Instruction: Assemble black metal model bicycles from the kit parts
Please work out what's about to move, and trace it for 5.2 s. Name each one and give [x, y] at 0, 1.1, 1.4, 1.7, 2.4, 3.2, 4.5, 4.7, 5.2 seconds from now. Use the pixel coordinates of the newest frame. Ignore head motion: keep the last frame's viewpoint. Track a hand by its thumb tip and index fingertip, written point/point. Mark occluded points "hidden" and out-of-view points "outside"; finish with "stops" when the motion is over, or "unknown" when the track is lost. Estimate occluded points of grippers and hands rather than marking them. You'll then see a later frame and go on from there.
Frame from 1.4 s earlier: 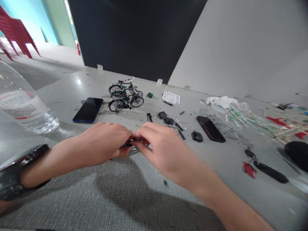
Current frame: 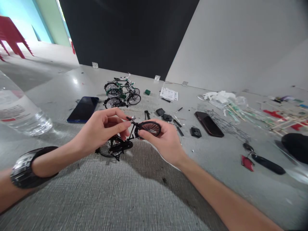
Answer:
black metal model bicycle: [126, 139] [123, 140] [121, 142] [116, 142] [116, 139] [110, 139] [108, 137] [107, 138] [98, 140]
left hand: [131, 123]/[128, 126] [131, 124]/[134, 119] [131, 124]/[133, 121] [131, 126]/[131, 124] [129, 128]/[129, 127] [126, 128]/[125, 128] [125, 126]/[124, 123] [123, 126]/[124, 122] [120, 125]/[121, 125]
right hand: [138, 132]/[139, 129] [141, 130]/[140, 121] [141, 127]/[138, 123] [137, 127]/[138, 121] [160, 114]/[158, 113] [178, 109]/[173, 108] [180, 109]/[172, 107] [166, 111]/[159, 112] [159, 111]/[153, 112]

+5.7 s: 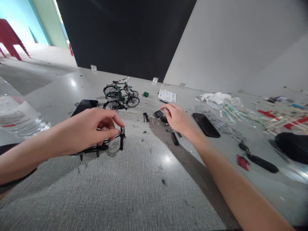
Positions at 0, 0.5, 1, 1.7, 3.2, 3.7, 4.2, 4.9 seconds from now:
black metal model bicycle: [100, 144] [102, 143] [102, 142] [102, 143] [102, 142] [103, 143] [110, 140] [128, 136]
small black square plastic part: [158, 114] [158, 112] [162, 112] hidden hidden hidden [166, 114] [166, 114]
left hand: [122, 130]/[120, 129] [122, 129]/[121, 127] [122, 130]/[122, 127] [121, 130]/[121, 128] [122, 130]/[122, 128] [122, 129]/[121, 127] [125, 128]/[125, 127] [138, 126]/[136, 124]
right hand: [166, 110]/[160, 110] [154, 113]/[153, 113] [157, 112]/[156, 111] [159, 110]/[156, 111] [158, 114]/[154, 115] [158, 113]/[154, 115] [141, 125]/[136, 127] [139, 130]/[135, 132]

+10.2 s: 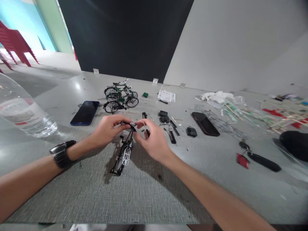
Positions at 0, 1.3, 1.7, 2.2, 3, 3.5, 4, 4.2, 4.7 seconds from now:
black metal model bicycle: [125, 149] [138, 136] [142, 139] [142, 139] [140, 139] [141, 137] [141, 140] stops
left hand: [132, 124]/[133, 124] [131, 128]/[137, 119] [133, 129]/[137, 120] [134, 130]/[138, 120] [130, 127]/[135, 120] stops
right hand: [135, 132]/[136, 126] [143, 127]/[139, 128] [147, 122]/[140, 127] [146, 124]/[140, 126] [146, 122]/[142, 128] [142, 128]/[140, 129] stops

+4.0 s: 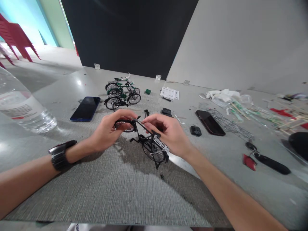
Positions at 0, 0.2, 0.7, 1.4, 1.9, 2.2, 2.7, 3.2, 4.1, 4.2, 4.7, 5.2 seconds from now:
right hand: [144, 124]/[142, 125] [144, 124]/[143, 125] [144, 125]/[145, 123] [147, 126]/[141, 123] [152, 127]/[143, 123] [147, 128]/[141, 123] [147, 132]/[142, 124] [151, 125]/[143, 122] [150, 128]/[143, 123] [152, 128]/[143, 124] [147, 133]/[141, 127] [149, 129]/[140, 123]

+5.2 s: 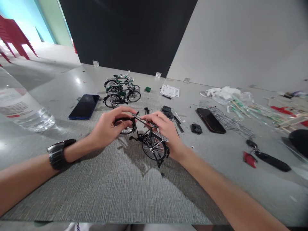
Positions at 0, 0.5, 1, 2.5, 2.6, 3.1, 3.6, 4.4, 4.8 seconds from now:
black metal model bicycle: [142, 135] [142, 137] [142, 136] [141, 140] [141, 140] [144, 144] [142, 140] [143, 140] [141, 138]
small silver screwdriver: [142, 119] [142, 120] [143, 122] [140, 124] [140, 124] [141, 127] [141, 124] stops
left hand: [133, 121]/[135, 113] [134, 122]/[135, 115] [133, 123]/[137, 117] [131, 121]/[133, 123] stops
right hand: [149, 127]/[140, 121] [149, 128]/[143, 124] [144, 125]/[142, 128] [143, 124]/[145, 132] [144, 125]/[146, 131] [148, 134]/[144, 134] [145, 125]/[145, 129] [147, 132]/[144, 134] [143, 124]/[145, 134]

